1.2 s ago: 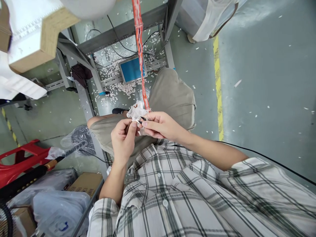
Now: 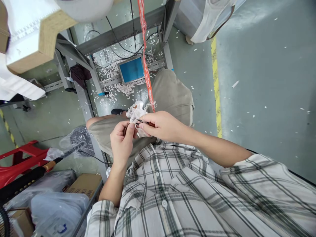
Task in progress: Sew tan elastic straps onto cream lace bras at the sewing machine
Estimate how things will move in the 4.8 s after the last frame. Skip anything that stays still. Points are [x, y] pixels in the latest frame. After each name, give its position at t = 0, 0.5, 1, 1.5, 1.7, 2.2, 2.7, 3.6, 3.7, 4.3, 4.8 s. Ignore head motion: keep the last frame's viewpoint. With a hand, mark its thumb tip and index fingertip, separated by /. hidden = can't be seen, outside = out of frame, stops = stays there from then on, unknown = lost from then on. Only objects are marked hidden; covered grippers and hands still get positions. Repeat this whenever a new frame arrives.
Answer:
thread snips on a red ribbon: [142, 122] [144, 117] [143, 115] [144, 114] [144, 113] [140, 119] [161, 94] [121, 48] stops
cream lace bra with tan straps: [137, 115] [140, 119] [142, 127] [142, 127] [142, 126] [140, 123] [141, 123] [109, 157] [113, 152] [113, 156] [109, 158]
left hand: [132, 123]/[134, 126] [130, 121]/[133, 126] [129, 122]/[131, 124] [129, 120]/[131, 125] [128, 119]/[130, 125] [128, 119]/[130, 125] [123, 121]/[122, 126] [64, 182]/[68, 180] [77, 168]/[77, 163] [105, 147]/[109, 139] [98, 149]/[104, 149]
right hand: [141, 127]/[150, 134] [139, 127]/[136, 116] [135, 123]/[135, 124] [136, 122]/[136, 122] [135, 122]/[136, 122] [133, 122]/[133, 120] [154, 103]/[157, 89] [112, 138]/[117, 134] [112, 138]/[115, 136] [118, 153]/[120, 152] [105, 148]/[108, 146]

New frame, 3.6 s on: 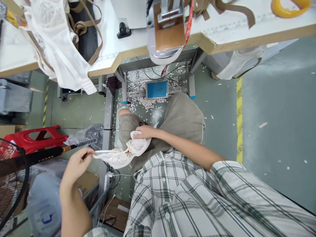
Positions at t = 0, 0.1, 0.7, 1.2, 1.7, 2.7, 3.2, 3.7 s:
cream lace bra with tan straps: [127, 151] [130, 148] [136, 147] [135, 146] [138, 146] [49, 123] outside outside
left hand: [93, 156]/[95, 156] [101, 150]/[100, 147] [134, 137]/[136, 133] [130, 136]/[132, 138] [131, 130]/[132, 138] unknown
right hand: [133, 136]/[136, 134] [133, 136]/[135, 135] [141, 146]/[141, 146] [134, 138]/[135, 137] [132, 136]/[137, 134] [40, 124]/[70, 128] unknown

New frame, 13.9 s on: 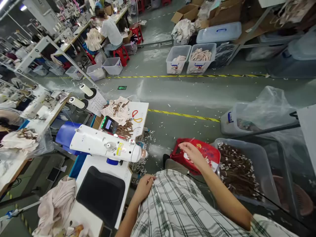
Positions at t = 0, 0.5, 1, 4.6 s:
small bunch of cream lace bras: [118, 109] [118, 109] [118, 108] [121, 79]
left hand: [153, 177]/[155, 177] [142, 106]/[139, 107] [108, 103]/[107, 106] [101, 55]/[107, 67]
right hand: [180, 145]/[178, 146] [179, 122]/[178, 124] [163, 86]/[164, 89] [117, 69]/[114, 71]

